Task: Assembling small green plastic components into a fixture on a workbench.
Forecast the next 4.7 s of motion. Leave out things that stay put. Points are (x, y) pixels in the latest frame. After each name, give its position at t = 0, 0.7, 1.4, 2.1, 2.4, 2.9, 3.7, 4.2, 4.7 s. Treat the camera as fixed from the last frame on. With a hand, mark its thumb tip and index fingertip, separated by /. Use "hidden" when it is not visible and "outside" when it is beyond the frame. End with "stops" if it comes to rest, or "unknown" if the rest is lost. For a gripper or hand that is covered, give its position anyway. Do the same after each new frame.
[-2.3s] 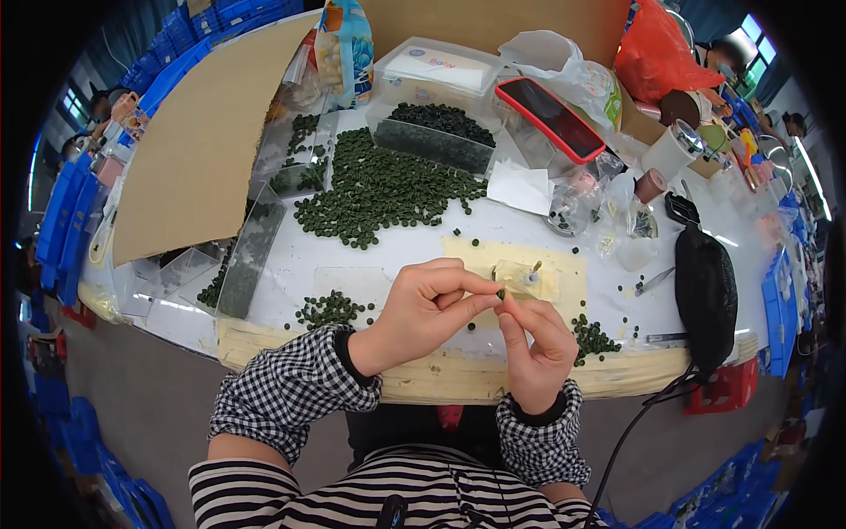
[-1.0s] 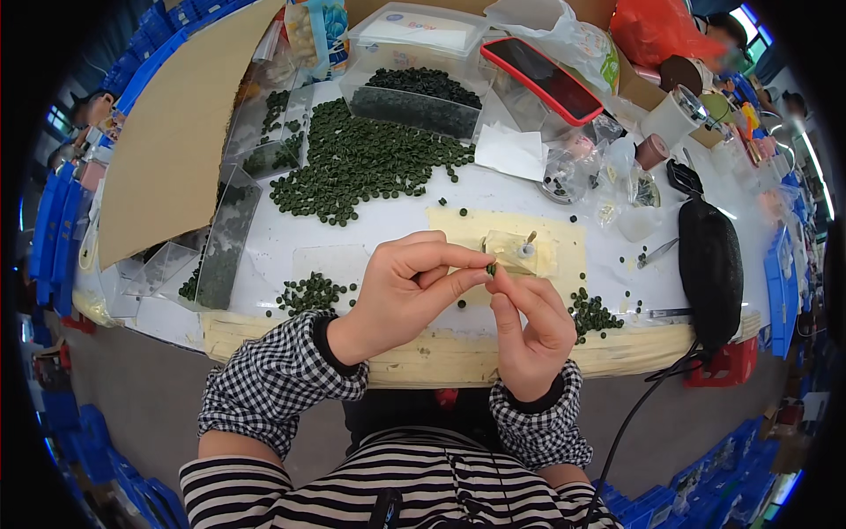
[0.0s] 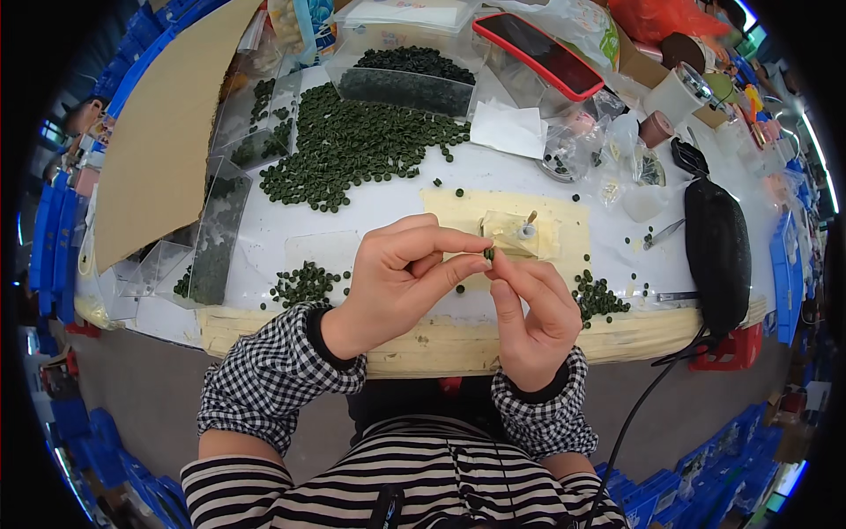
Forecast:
small green plastic disc: (489, 254) (488, 254) hidden hidden hidden (461, 227) (477, 247) (477, 245) (470, 239)
thin metal pin: hidden hidden hidden hidden hidden (560, 221) (502, 238) (543, 222) hidden
left hand: (475, 269)/(484, 242) (469, 266)/(483, 243) (435, 217)/(455, 209) (430, 196)/(459, 197) (446, 215)/(466, 216) (449, 218)/(474, 217) (462, 242)/(484, 238) (462, 240)/(483, 235) (456, 238)/(476, 232)
right hand: (491, 283)/(497, 251) (494, 282)/(498, 251) (520, 279)/(521, 248) (524, 275)/(525, 247) (549, 231)/(555, 215) (574, 225)/(585, 213) (533, 226)/(522, 215) (562, 217)/(567, 213) (599, 249)/(610, 231)

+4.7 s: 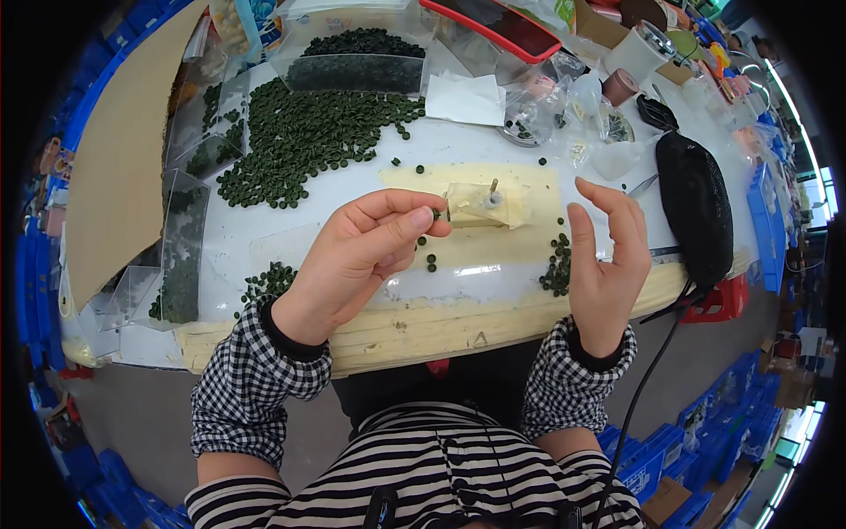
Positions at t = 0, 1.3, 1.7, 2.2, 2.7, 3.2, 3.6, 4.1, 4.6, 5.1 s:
small green plastic disc: (436, 214) (447, 230) (456, 242) (458, 242) (455, 238) stops
small green plastic cap: hidden hidden (480, 236) (468, 239) (458, 238) stops
left hand: (422, 215)/(442, 206) (434, 234)/(448, 223) (443, 245)/(453, 234) (446, 249)/(454, 234) (445, 249)/(451, 229) (439, 251)/(445, 227) (435, 252)/(446, 233) (441, 246)/(448, 227) (435, 251)/(441, 232) (434, 251)/(441, 233)
right hand: (575, 211)/(585, 191) (501, 254)/(500, 231) (482, 251)/(479, 227) (472, 254)/(472, 235) (464, 264)/(467, 238) (465, 263)/(467, 232) (464, 267)/(461, 234) (467, 264)/(464, 230) (462, 267)/(459, 233) (461, 268)/(457, 235)

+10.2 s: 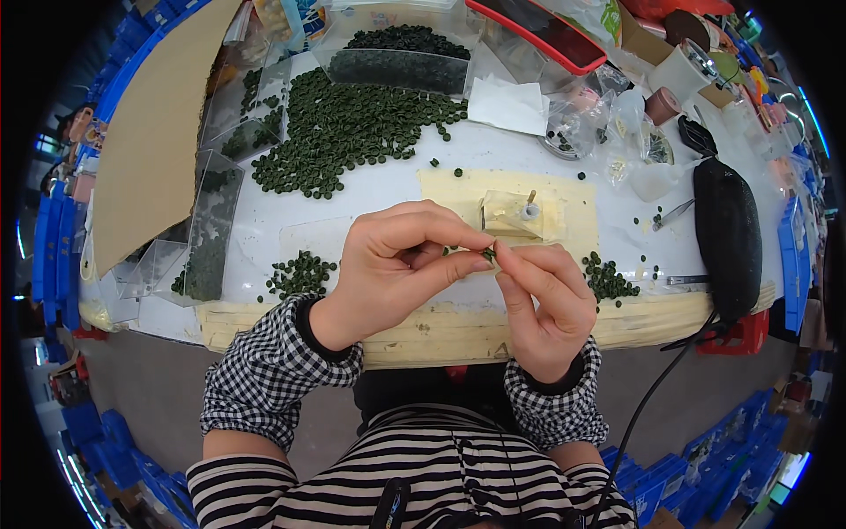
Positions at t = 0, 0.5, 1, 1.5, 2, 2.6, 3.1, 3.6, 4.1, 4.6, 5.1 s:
small green plastic disc: (489, 255) (489, 255) (489, 255) (489, 252) (500, 291) stops
left hand: (469, 270)/(481, 242) (469, 267)/(477, 244) (469, 267)/(476, 245) (477, 269)/(478, 246) (458, 265)/(457, 251) (415, 181)/(430, 168) (404, 163)/(426, 167) (410, 161)/(430, 164) (417, 170)/(436, 176) (423, 169)/(440, 176) (413, 163)/(434, 177)
right hand: (498, 274)/(498, 244) (497, 274)/(499, 243) (497, 274)/(500, 243) (517, 268)/(524, 237) (539, 265)/(547, 235) (559, 288)/(572, 285) (401, 500)/(386, 484) (528, 32)/(553, 13) (508, 36)/(541, 1) (536, 5)/outside (723, 78)/(709, 48)

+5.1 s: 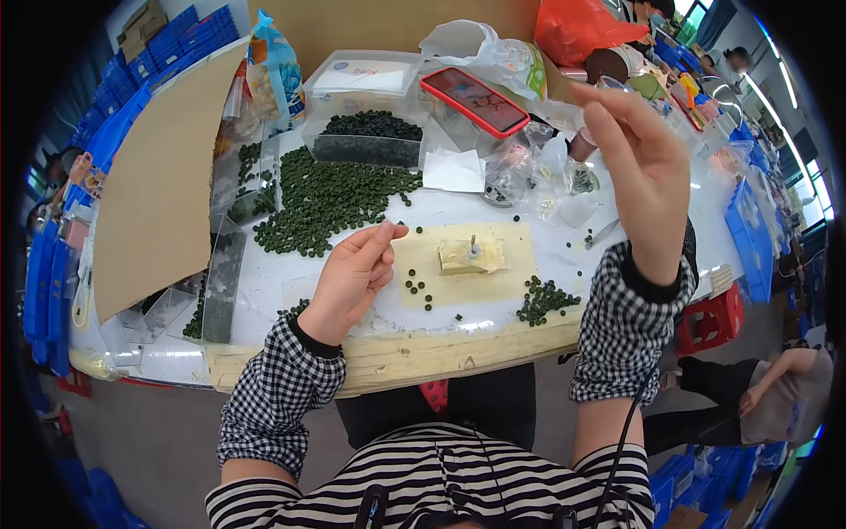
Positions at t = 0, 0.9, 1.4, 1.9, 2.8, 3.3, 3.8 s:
left hand: (387, 225)/(403, 234) (368, 220)/(385, 221) outside outside (430, 447)/(418, 441) outside outside
right hand: (588, 121)/(581, 100) (490, 505)/(447, 497) (529, 435)/(503, 422) (530, 432)/(508, 419) (559, 446)/(547, 436) outside outside

